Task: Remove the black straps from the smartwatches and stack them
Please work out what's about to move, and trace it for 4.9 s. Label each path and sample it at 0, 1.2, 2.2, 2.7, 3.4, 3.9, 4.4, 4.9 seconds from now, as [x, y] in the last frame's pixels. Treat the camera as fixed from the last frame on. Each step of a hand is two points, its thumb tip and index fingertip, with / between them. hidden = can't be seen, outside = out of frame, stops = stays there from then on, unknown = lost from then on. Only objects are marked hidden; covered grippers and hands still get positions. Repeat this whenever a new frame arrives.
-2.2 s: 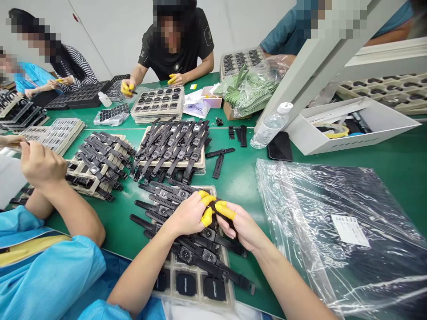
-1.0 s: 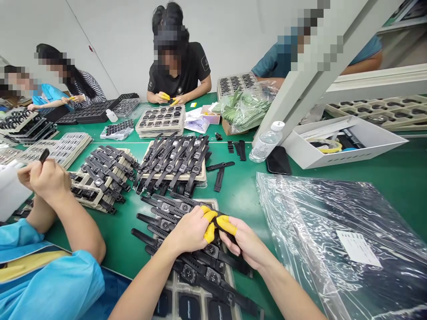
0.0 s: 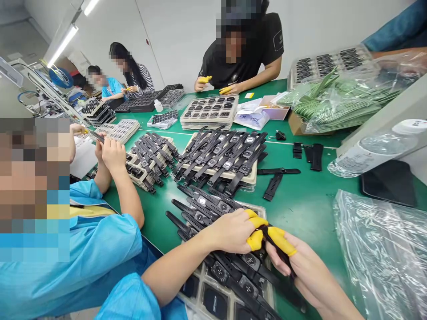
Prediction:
black smartwatch: [262, 229] [222, 193] [263, 227] [264, 227] [269, 222] [270, 226] [271, 222] [236, 201]
black watch strap: [280, 253] [248, 223] hidden hidden hidden hidden hidden [247, 213]
left hand: [259, 237]/[268, 226] [232, 195]/[222, 193] [256, 226]/[277, 221] [254, 226]/[280, 223] [256, 222]/[277, 215] [261, 227]/[277, 220] [255, 224]/[268, 210] [223, 200]/[229, 191]
right hand: [270, 230]/[271, 250] [262, 235]/[261, 253] [268, 234]/[266, 238] [267, 235]/[265, 236] [275, 230]/[273, 233] [268, 229]/[272, 231] [268, 227]/[274, 232] [260, 229]/[258, 227]

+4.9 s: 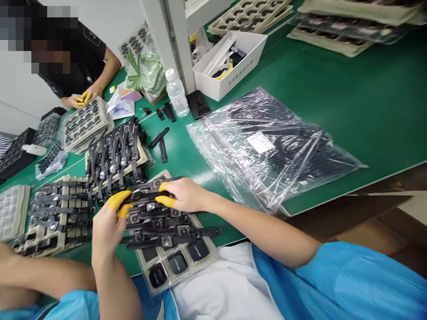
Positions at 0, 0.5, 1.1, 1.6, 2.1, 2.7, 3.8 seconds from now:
black smartwatch: [129, 198] [129, 247] [150, 259] [154, 252] stops
black watch strap: [148, 196] [149, 244] [166, 257] [166, 257] [166, 257] [166, 257] hidden
left hand: [126, 204]/[128, 192] [122, 253]/[129, 245] [133, 263]/[140, 260] [145, 272]/[147, 265] [202, 268]/[200, 271] [201, 259]/[198, 259] [191, 241]/[188, 243]
right hand: [158, 200]/[161, 197] [166, 166]/[167, 161] [171, 169]/[169, 161] [173, 170]/[171, 165] [172, 165]/[171, 159] [163, 166]/[165, 158] [197, 180]/[195, 167]

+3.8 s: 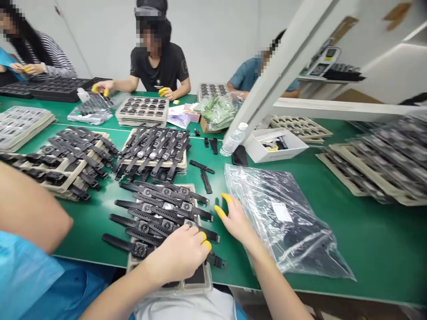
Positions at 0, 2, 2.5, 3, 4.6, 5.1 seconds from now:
clear plastic bag of straps: [282, 218] [304, 212] [303, 213] [301, 213] [301, 210] [299, 209]
right hand: [217, 205]/[219, 194] [300, 239]/[290, 198] [302, 242]/[289, 197] [299, 233]/[287, 195] [293, 230]/[281, 187] [292, 226]/[280, 188]

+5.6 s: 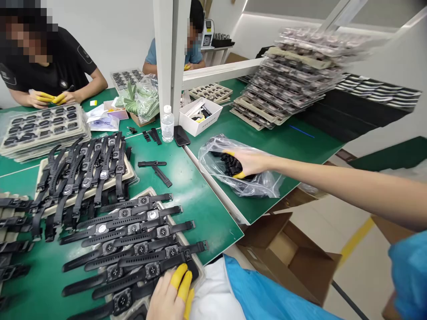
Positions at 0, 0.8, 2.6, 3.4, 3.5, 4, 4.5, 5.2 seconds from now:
clear plastic bag of straps: [232, 168] [226, 173] [224, 167] [226, 165] [225, 165] [228, 177] stops
bunch of black straps: [208, 166] [173, 168] [175, 173] stops

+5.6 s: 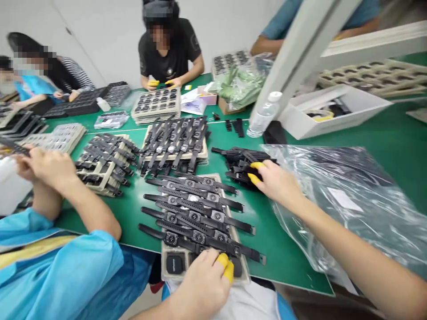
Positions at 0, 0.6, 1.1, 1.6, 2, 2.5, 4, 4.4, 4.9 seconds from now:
black watch strap: hidden [266, 161] [243, 179] [243, 179] [235, 196] [238, 196] [236, 191] [237, 191] [219, 187]
black smartwatch: hidden hidden hidden [229, 180] [224, 182] [228, 187] [225, 182] [215, 176] [199, 166]
left hand: [229, 279]/[228, 275] [234, 274]/[224, 273] [234, 271]/[224, 271] [227, 198]/[222, 195] [219, 189]/[227, 176] [221, 192]/[232, 180] [226, 188]/[232, 177] [224, 175]/[219, 172] [206, 162]/[200, 160]
right hand: [250, 174]/[248, 168] [271, 152]/[263, 147] [245, 164]/[238, 170] [243, 159]/[242, 179] [227, 185]/[229, 197] [225, 189]/[229, 197] [226, 183]/[228, 187] [226, 176]/[226, 189] [230, 174]/[232, 182]

